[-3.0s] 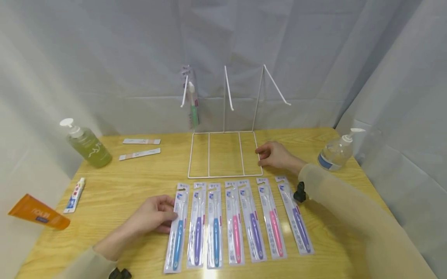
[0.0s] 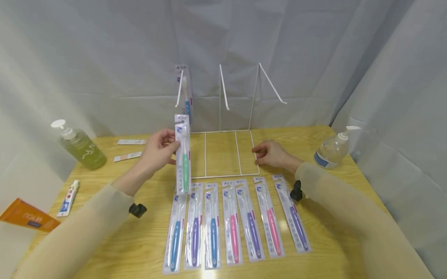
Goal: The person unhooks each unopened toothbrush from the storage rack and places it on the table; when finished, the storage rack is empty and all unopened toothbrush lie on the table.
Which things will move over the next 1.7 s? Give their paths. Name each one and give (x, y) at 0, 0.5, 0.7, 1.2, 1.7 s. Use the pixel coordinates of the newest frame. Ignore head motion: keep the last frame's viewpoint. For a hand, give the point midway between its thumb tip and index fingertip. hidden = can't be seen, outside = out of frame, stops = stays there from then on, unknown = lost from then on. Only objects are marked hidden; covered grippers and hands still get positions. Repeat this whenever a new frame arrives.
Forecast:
packaged green toothbrush: (183, 155) (157, 206) (156, 220) (154, 228) (155, 228)
left hand: (176, 140) (157, 184) (157, 196) (154, 202) (157, 167)

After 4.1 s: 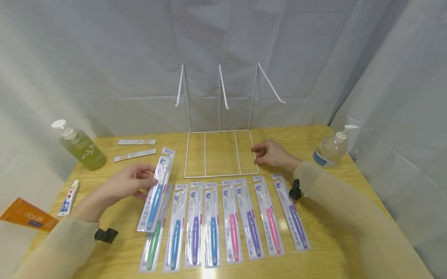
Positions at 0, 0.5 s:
packaged blue toothbrush: (156, 191) (139, 220)
left hand: (157, 178) (140, 205)

